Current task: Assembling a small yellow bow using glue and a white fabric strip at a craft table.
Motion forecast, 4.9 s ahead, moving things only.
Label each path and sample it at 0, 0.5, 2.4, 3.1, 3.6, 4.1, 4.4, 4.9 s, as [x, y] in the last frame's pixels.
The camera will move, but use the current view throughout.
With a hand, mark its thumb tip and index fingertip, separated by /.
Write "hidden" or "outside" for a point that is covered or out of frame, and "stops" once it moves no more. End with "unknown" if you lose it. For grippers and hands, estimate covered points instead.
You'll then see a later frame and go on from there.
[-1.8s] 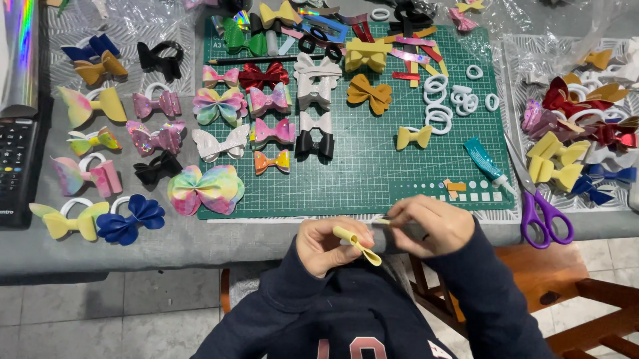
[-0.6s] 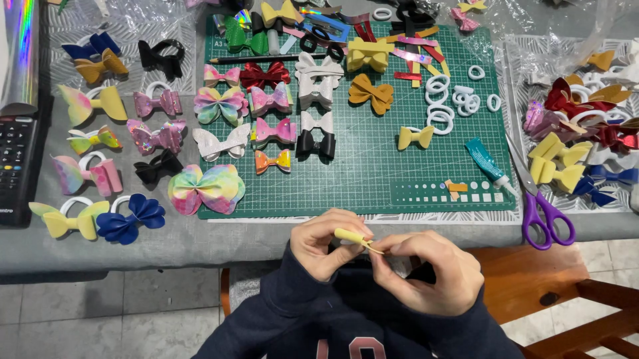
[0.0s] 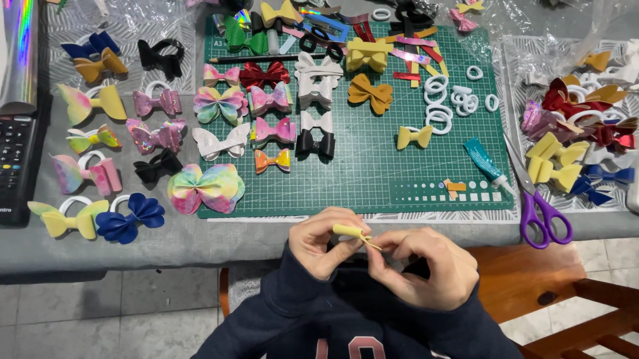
yellow looped bow with white elastic: [359, 236] [359, 236] [342, 224] [342, 228] [345, 228] [355, 197] [368, 209] [367, 248]
small yellow bow with white elastic: [414, 137] [414, 137] [414, 137] [414, 137] [414, 137] [410, 142] [398, 183] [391, 222]
left hand: [361, 241]/[362, 230] [360, 241]/[362, 230] [345, 229]/[350, 221] [344, 234]/[348, 226] [346, 234]/[351, 225] [355, 208]/[361, 190] [367, 217]/[377, 202] [353, 246]/[373, 236]
right hand: [368, 246]/[399, 249] [367, 243]/[400, 252] [379, 303]/[381, 294] unknown

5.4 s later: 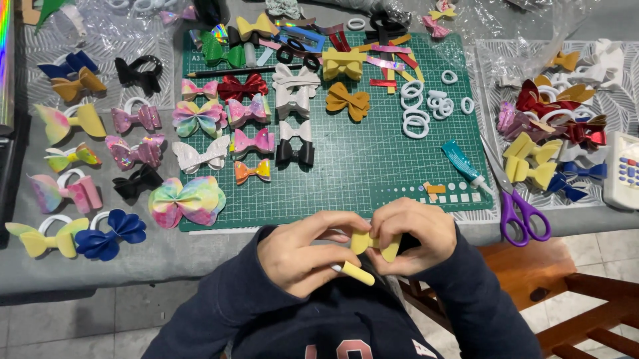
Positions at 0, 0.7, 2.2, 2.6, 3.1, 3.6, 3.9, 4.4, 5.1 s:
yellow looped bow with white elastic: [356, 273] [348, 270] [339, 266] [329, 256] [332, 247] [321, 227] [313, 217] stops
small yellow bow with white elastic: [374, 242] [369, 253] [363, 250] [355, 235] [354, 240] [350, 216] [357, 167] stops
left hand: [341, 269]/[356, 254] [343, 275]/[352, 262] [332, 274]/[343, 258] [328, 266]/[335, 249] [333, 256]/[340, 242] [321, 236]/[328, 221] [312, 225]/[319, 210] stops
right hand: [368, 251]/[383, 238] [364, 258]/[377, 250] [370, 261]/[371, 239] [360, 247]/[367, 222] [357, 250]/[362, 225] [366, 230]/[369, 200] [367, 184]/[369, 155] [374, 185]/[385, 151] [351, 222]/[360, 219]

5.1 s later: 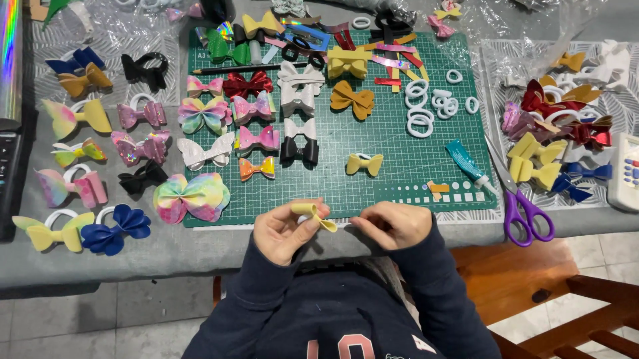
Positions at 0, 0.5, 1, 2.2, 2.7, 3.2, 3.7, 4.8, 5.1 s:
right hand: [355, 220]/[364, 218] [355, 222]/[363, 220] [355, 222]/[363, 219] [355, 223]/[363, 219] [355, 223]/[363, 219] [355, 223]/[363, 219] [355, 222]/[363, 220] [369, 205]/[372, 193] [376, 182]/[376, 165]

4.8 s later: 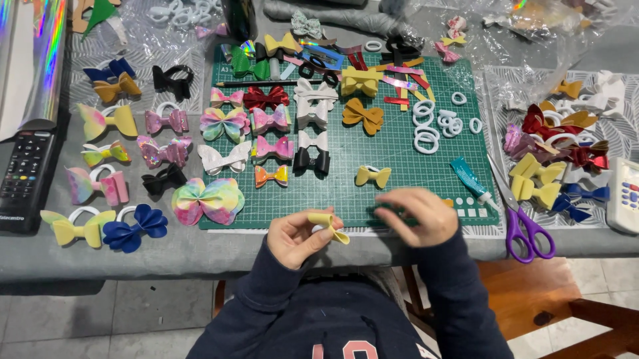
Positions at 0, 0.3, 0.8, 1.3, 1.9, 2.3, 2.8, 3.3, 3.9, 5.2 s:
small yellow bow with white elastic: [373, 177] [372, 176] [361, 152] stops
yellow layered bow: [359, 85] [359, 85] [359, 85] [354, 80] [368, 156] [361, 206] stops
yellow fabric strip: [362, 75] [362, 75] [362, 75] [357, 73] [371, 151] [364, 204] [362, 202] [361, 203] [367, 177] [368, 175]
right hand: [377, 212]/[380, 201] [384, 191]/[384, 175] [375, 164]/[375, 149] [368, 95]/[369, 64] [389, 172]/[381, 145] [377, 223]/[377, 197] [383, 215]/[384, 202] [382, 213]/[384, 204] [388, 178]/[388, 168] [379, 211]/[381, 186]

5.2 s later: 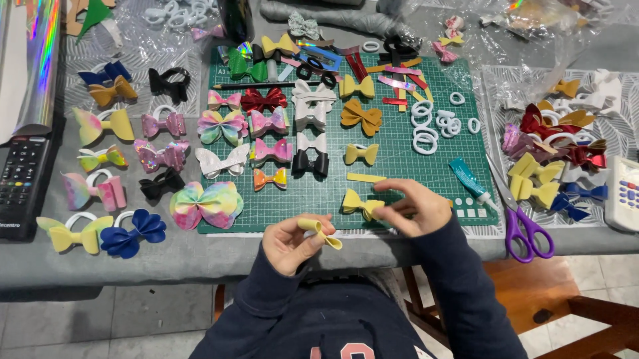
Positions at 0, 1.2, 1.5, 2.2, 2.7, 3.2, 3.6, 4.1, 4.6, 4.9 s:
white elastic hair tie: [424, 144] [419, 148] [421, 144] [421, 148] [403, 189] stops
right hand: [378, 214]/[379, 188] [422, 161]/[426, 154] [417, 167]/[426, 154] [420, 159]/[427, 154] [403, 207]/[406, 201] [365, 234]/[372, 239] stops

